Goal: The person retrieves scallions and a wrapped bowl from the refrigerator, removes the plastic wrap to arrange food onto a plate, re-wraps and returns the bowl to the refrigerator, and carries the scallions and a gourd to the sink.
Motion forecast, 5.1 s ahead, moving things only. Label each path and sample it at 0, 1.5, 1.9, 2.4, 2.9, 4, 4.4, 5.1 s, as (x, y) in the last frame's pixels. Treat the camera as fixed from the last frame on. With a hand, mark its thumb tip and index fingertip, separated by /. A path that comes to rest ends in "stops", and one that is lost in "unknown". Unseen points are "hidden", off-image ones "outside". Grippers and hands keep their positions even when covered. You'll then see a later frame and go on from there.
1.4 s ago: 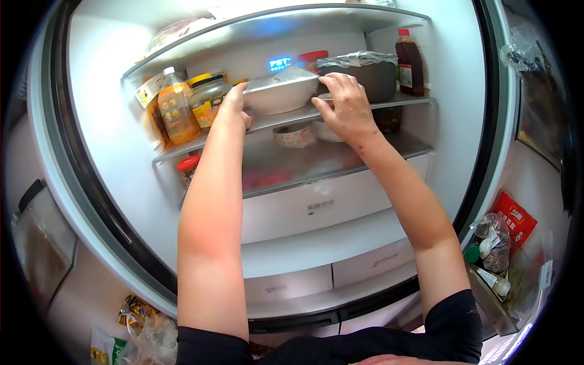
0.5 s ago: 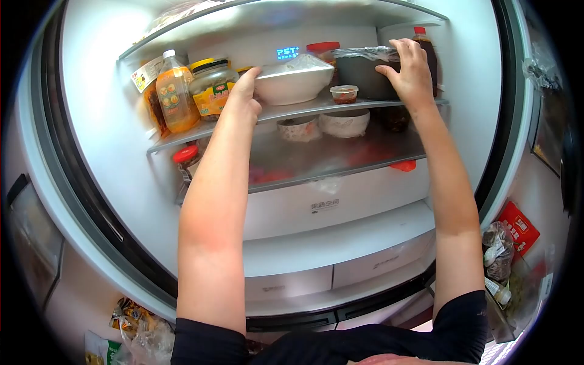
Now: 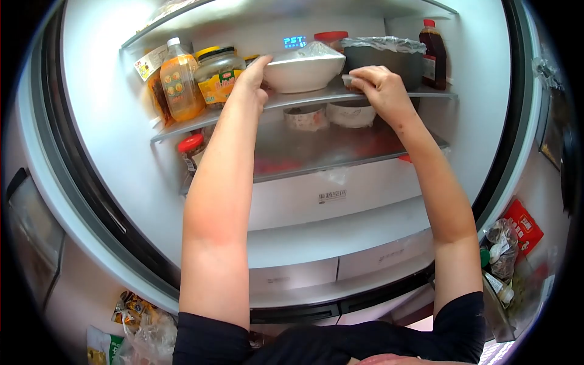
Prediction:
large white bowl: (304, 71) (304, 66) (296, 67) (310, 197) hidden hidden hidden hidden
large sheet of clear plastic wrap: (308, 52) (303, 50) (299, 45) (310, 190) hidden hidden hidden hidden
small lidded plastic sauce cup: (352, 83) (386, 131) stops
left hand: (270, 55)/(270, 63) (264, 43)/(255, 53) (256, 44)/(258, 43) (237, 269)/(209, 216) outside unknown
right hand: (358, 81)/(355, 74) (319, 42)/(326, 53) (331, 45)/(336, 50) (407, 286)/(446, 180) outside unknown

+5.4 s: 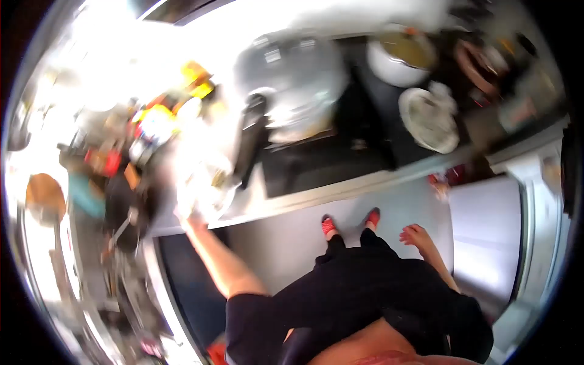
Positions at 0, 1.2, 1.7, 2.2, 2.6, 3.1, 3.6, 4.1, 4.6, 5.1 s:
left-hinged refrigerator door: (538, 164) hidden hidden hidden hidden hidden (538, 249) stops
left hand: (181, 202)/(188, 193) (518, 114)/(516, 111) (524, 206)/(527, 189) (536, 264)/(541, 259) (549, 256)/(551, 255) (547, 254)/(553, 251) (450, 272)/(449, 265) (393, 312)/(386, 302) (374, 292)/(362, 286) (349, 295)/(337, 292)
right hand: (406, 227)/(404, 230) (462, 360)/(459, 358) (476, 359)/(475, 357) (516, 294)/(513, 299) (533, 261)/(535, 261) (531, 259)/(537, 257) (495, 272)/(497, 266) (454, 273)/(456, 265) (434, 217)/(432, 213) (347, 255)/(344, 254)

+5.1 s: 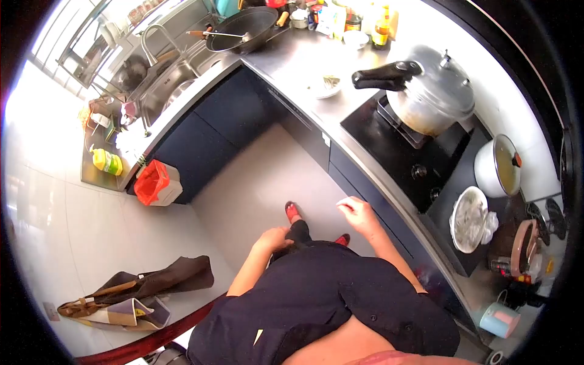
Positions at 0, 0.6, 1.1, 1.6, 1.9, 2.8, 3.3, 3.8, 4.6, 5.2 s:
large white bowl: (323, 83) (323, 83) (320, 76) (305, 82) (304, 83) (305, 74) (300, 54) (303, 47) stops
shallow white plate of stuffed green peppers: (469, 219) (469, 219) (469, 219) (469, 219) (469, 219) (464, 227) (459, 224) (395, 195) (300, 84) (306, 81)
large sheet of clear plastic wrap: (323, 81) (323, 81) (321, 76) (306, 82) (306, 83) (305, 72) (301, 53) (304, 46) stops
small sheet of clear plastic wrap: (470, 218) (470, 218) (470, 218) (470, 218) (470, 218) (466, 223) (460, 217) (391, 179) (291, 61) (298, 50)
left hand: (292, 243)/(288, 232) (254, 161)/(253, 154) (269, 95)/(272, 97) (284, 57)/(290, 64) (273, 79)/(275, 84) (302, 88)/(310, 92) (286, 64)/(289, 71) (278, 58)/(284, 62) (288, 77)/(297, 83) (294, 65)/(294, 66)
right hand: (342, 207)/(340, 205) (328, 111)/(329, 111) (333, 84)/(328, 90) (326, 99)/(322, 98) (377, 166)/(377, 166) (458, 258)/(458, 256) (449, 256)/(449, 254) (379, 233)/(396, 233) (325, 91)/(325, 89) (328, 90)/(329, 86)

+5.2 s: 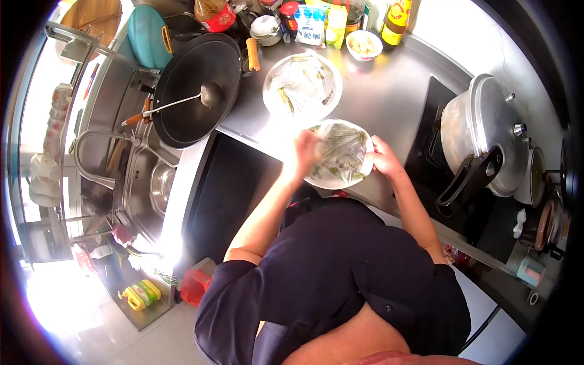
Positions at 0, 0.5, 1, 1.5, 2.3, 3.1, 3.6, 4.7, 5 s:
large sheet of clear plastic wrap: (302, 86) (302, 86) (302, 86) (302, 87) (295, 85) (283, 64) stops
small sheet of clear plastic wrap: (338, 152) (328, 138) (306, 124) stops
stuffed bitter melon piece: hidden hidden hidden hidden hidden (277, 105) (280, 101) (318, 150) (320, 142)
left hand: (313, 139)/(313, 140) (353, 186)/(365, 185) (274, 119)/(279, 113) (281, 120)/(285, 118) (267, 118)/(264, 120) (259, 108)/(259, 105) (264, 132)/(263, 128) (267, 129)/(267, 123) (271, 95)/(268, 84)
right hand: (367, 156)/(366, 149) (376, 155)/(376, 153) (383, 144)/(390, 133) (340, 87)/(334, 89) (343, 82)/(348, 82) (298, 96)/(303, 89) (277, 107)/(277, 85) (315, 147)/(329, 130) (323, 140)/(333, 129)

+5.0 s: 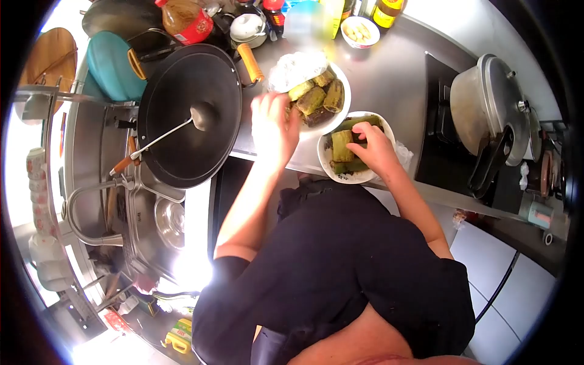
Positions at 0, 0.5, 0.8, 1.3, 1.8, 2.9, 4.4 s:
large sheet of clear plastic wrap: (297, 70) (295, 62) (283, 51) (265, 37) (267, 34) (282, 45) (297, 56)
stuffed bitter melon piece: (279, 105) (279, 105) (279, 105) (279, 105) (276, 103) (321, 115) (368, 148)
left hand: (292, 109)/(288, 98) (285, 48)/(284, 47) (269, 34)/(269, 33) (256, 30)/(253, 25) (257, 34)/(255, 27) (267, 39)/(265, 34) (282, 61)/(284, 52)
right hand: (350, 146)/(358, 132) (363, 127)/(368, 119) (347, 99)/(351, 91) (308, 85)/(307, 74) (280, 103)/(277, 90) (330, 124)/(326, 103) (372, 113)/(376, 104)

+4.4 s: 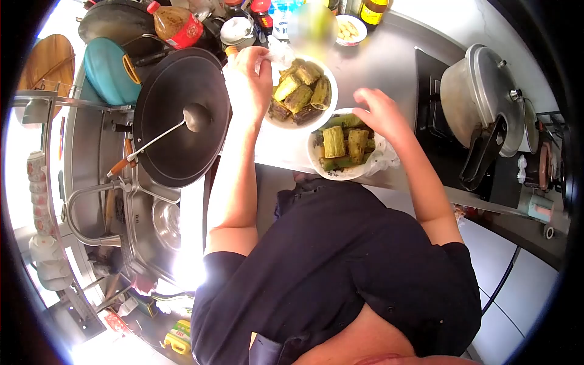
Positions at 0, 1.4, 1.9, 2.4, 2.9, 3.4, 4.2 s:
large sheet of clear plastic wrap: (279, 55) (276, 67) (285, 67) (277, 64) (269, 62) (258, 60) (254, 61)
stuffed bitter melon piece: (320, 93) (320, 104) (332, 166) (334, 171) (339, 172) stops
left hand: (264, 60)/(265, 52) (264, 70)/(264, 66) (271, 72)/(272, 67) unknown
right hand: (358, 108)/(362, 99) (323, 114)/(319, 99) (346, 176)/(336, 167) (337, 175)/(333, 158) (314, 108)/(321, 94) (298, 110)/(306, 93) (305, 111)/(300, 95)

